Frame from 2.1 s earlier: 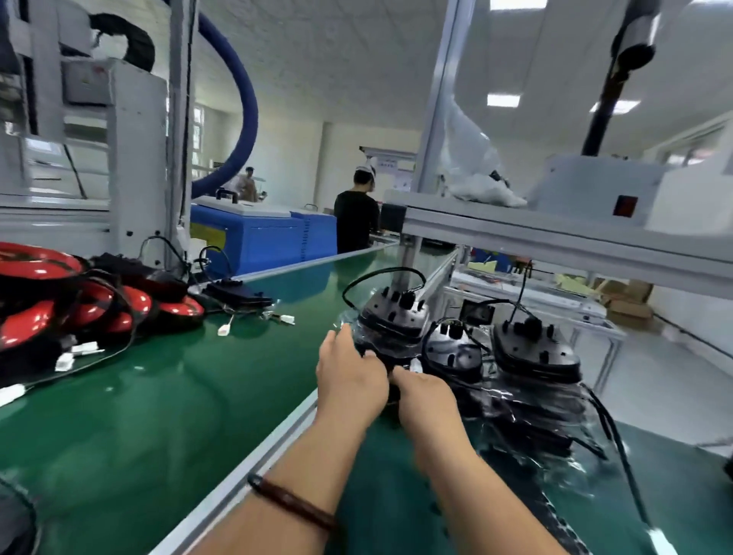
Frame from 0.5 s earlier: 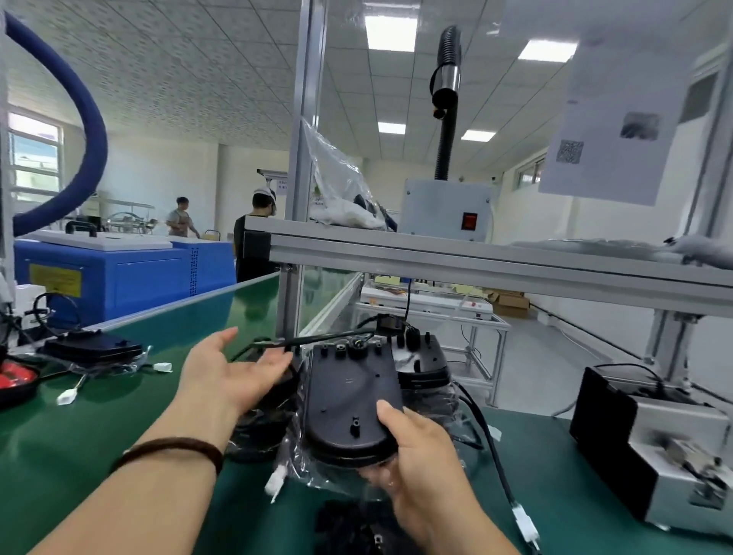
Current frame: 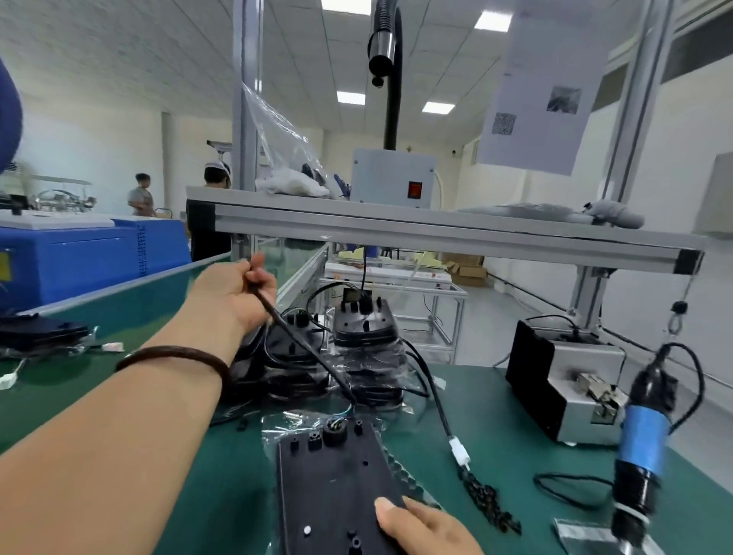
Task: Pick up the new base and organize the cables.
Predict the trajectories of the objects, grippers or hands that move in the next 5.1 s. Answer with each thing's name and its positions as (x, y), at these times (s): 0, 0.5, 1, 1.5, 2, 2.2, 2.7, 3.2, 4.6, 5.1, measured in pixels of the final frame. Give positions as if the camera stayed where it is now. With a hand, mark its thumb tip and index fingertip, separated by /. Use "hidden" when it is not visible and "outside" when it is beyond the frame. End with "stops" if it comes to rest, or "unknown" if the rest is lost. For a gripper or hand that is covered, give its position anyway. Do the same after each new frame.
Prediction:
black oval plastic base: (338, 503) (343, 533) outside stops
black cable with white connector: (275, 315) (323, 253) (380, 236) (379, 311) (406, 298) (409, 304) (389, 301) (358, 325) (433, 374) (432, 380)
left hand: (255, 264)/(260, 258) (327, 247)/(324, 220) (378, 251)/(384, 228) (366, 312)/(377, 304) (373, 342)/(383, 348) (401, 425)/(403, 449) (374, 401)/(379, 439) (336, 321)/(343, 336) (357, 478)/(363, 467) (363, 465)/(359, 480)

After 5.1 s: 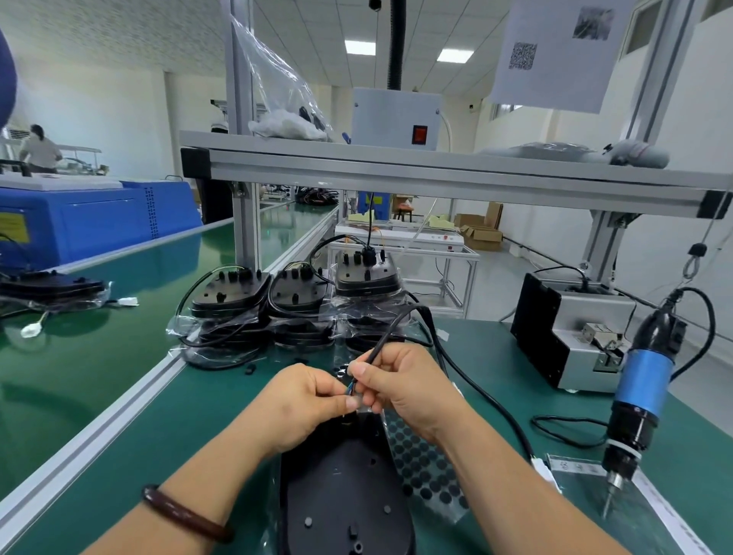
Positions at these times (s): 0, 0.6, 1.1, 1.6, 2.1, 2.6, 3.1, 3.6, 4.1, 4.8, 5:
black oval plastic base: (345, 490) (345, 490) (345, 490) (345, 490) (345, 490) (311, 463) (311, 462) (313, 466) (333, 474) (396, 479) (396, 479)
black cable with white connector: (424, 315) (418, 313) (401, 286) (302, 236) (292, 209) (389, 243) (384, 261) (329, 247) (326, 248) (362, 263) (360, 272)
left hand: (360, 401)/(356, 413) (354, 373)/(358, 397) (354, 372)/(342, 342) (382, 278)/(393, 221) (374, 227)/(372, 227) (381, 239)/(369, 239) (379, 258)/(358, 262) (266, 270)/(243, 287) (315, 390)/(319, 408) (395, 382)/(381, 372) (375, 338)/(391, 303)
right hand: (350, 367)/(351, 370) (460, 352)/(483, 373) (506, 343)/(502, 349) (427, 279)/(418, 284) (479, 282)/(458, 323) (505, 287)/(504, 329) (509, 298)/(510, 341) (469, 332)/(459, 361) (426, 354)/(427, 379) (440, 350)/(429, 373) (436, 347)/(420, 360)

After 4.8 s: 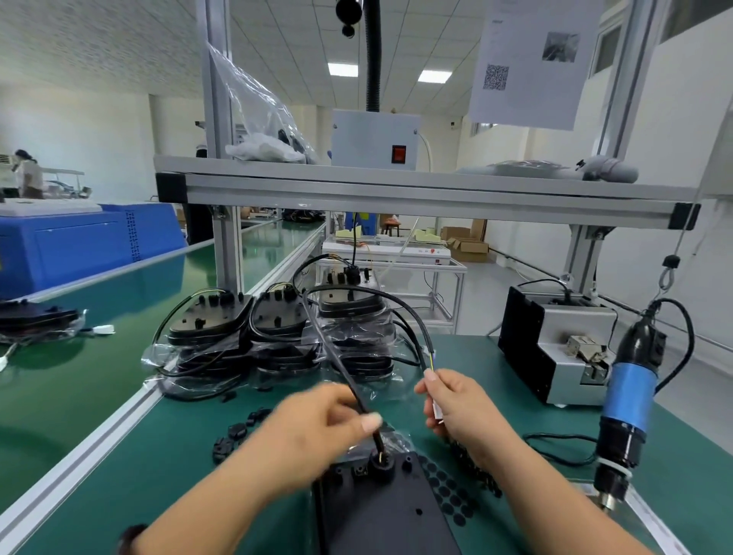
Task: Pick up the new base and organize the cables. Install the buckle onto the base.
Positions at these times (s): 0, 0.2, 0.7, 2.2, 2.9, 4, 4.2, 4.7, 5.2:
black cable with white connector: (338, 288) (339, 296) (280, 379) (241, 386) (255, 404) stops
small black plastic buckle: hidden hidden hidden (368, 378) (345, 389) (370, 423) (362, 440) (348, 446) (353, 411)
left hand: (378, 409)/(364, 397) (355, 365)/(371, 327) (355, 452)/(377, 433) (350, 452)/(372, 446) (341, 394)/(352, 384) (347, 439)/(352, 446) (343, 438)/(348, 441) (341, 426)/(348, 425) (363, 418)/(349, 429)
right hand: (426, 370)/(416, 395) (421, 367)/(406, 382) (377, 397)/(395, 429) (372, 375)/(365, 379) (352, 387)/(340, 389) (365, 411)/(367, 416) (365, 436)/(362, 438) (355, 452)/(350, 444) (346, 404)/(352, 407)

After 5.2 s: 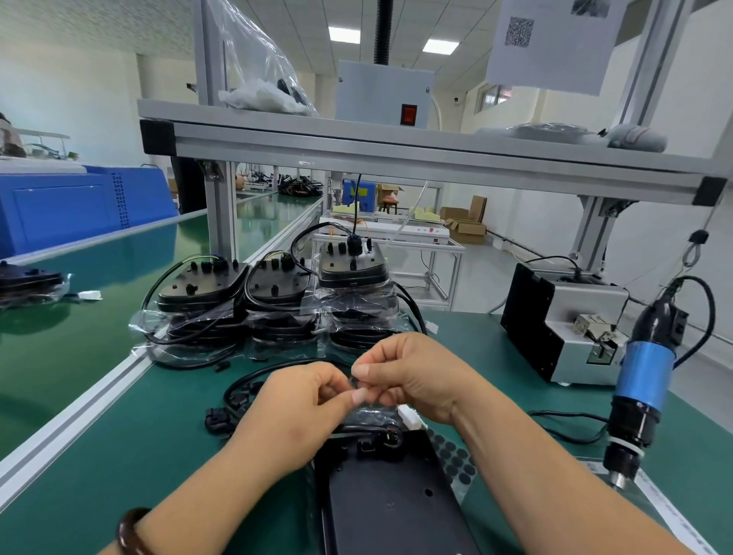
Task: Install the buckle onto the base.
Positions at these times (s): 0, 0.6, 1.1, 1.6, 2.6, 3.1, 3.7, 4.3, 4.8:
small black plastic buckle: (356, 383) (356, 375) (363, 413) (364, 418) (368, 432) stops
left hand: (366, 391)/(351, 402) (358, 386)/(361, 406) (361, 431)/(359, 431) (355, 426)/(353, 431) (356, 425)/(372, 424) (357, 424)/(371, 428) (358, 428)/(379, 418) (368, 423)/(348, 402) (363, 421)/(349, 401)
right hand: (349, 376)/(355, 379) (352, 371)/(347, 368) (357, 405)/(359, 404) (361, 407)/(373, 408) (461, 399)/(466, 407) (448, 399)/(460, 408) (413, 371)/(413, 379) (363, 409)/(366, 417) (367, 413)/(366, 425)

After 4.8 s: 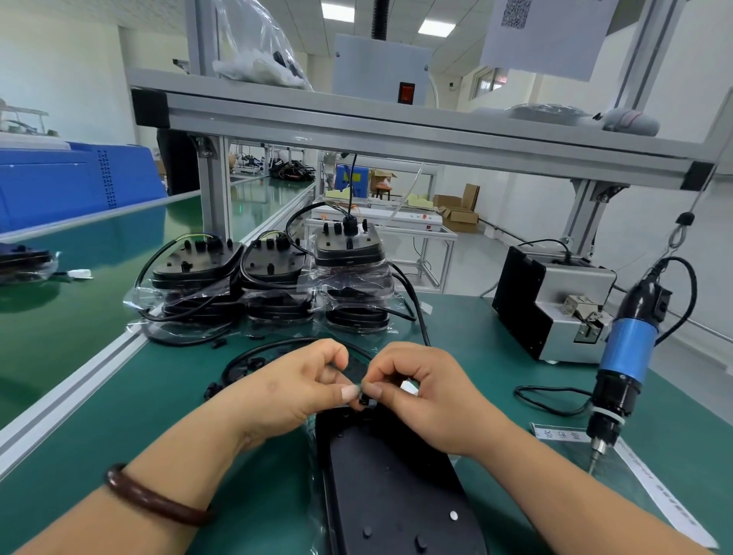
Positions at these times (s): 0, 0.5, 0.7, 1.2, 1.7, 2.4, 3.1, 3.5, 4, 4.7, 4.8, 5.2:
left hand: (361, 391)/(346, 372) (360, 390)/(347, 373) (361, 391)/(349, 372) (362, 391)/(352, 374) (365, 394)/(368, 371) (361, 400)/(367, 397) (361, 423)/(370, 397) (361, 421)/(370, 402) (362, 422)/(380, 397) (373, 397)/(370, 401) (369, 396)/(371, 398) (358, 397)/(360, 400)
right hand: (365, 383)/(364, 394) (366, 381)/(365, 390) (368, 382)/(366, 392) (368, 398)/(360, 389) (366, 397)/(358, 397) (367, 400)/(365, 399) (373, 401)/(367, 404) (375, 403)/(370, 405) (391, 415)/(374, 407) (380, 411)/(380, 414) (378, 413)/(380, 416) (384, 396)/(373, 388)

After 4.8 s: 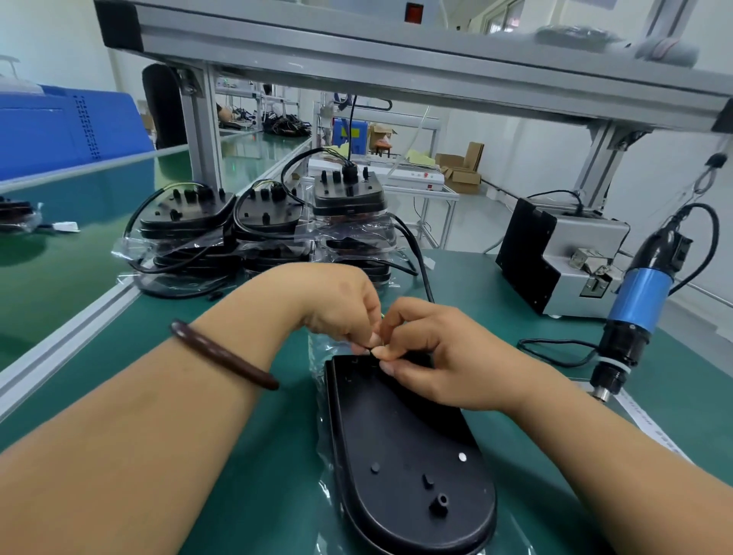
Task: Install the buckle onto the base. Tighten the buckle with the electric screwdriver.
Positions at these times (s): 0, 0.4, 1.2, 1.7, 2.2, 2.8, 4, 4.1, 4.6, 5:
small black plastic buckle: (373, 355) (374, 357) (387, 362) (390, 359) (391, 355) (383, 358) stops
blue and black electric screwdriver: (640, 300) (640, 300) (640, 300) (640, 300) (640, 300) (630, 297) (467, 177) (457, 180) (460, 191) (457, 189)
left hand: (371, 345)/(373, 347) (360, 347)/(363, 350) (389, 368)/(408, 348) (386, 369)/(396, 349) (386, 368)/(392, 352) (386, 367)/(388, 350) (386, 365)/(383, 347) stops
right hand: (381, 361)/(383, 365) (387, 345)/(376, 337) (405, 359)/(379, 361) (412, 344)/(386, 345) (406, 340)/(385, 337) (672, 255)/(665, 288) (414, 156)/(432, 158) (405, 157)/(423, 165) (408, 169)/(420, 178) (402, 169)/(412, 173)

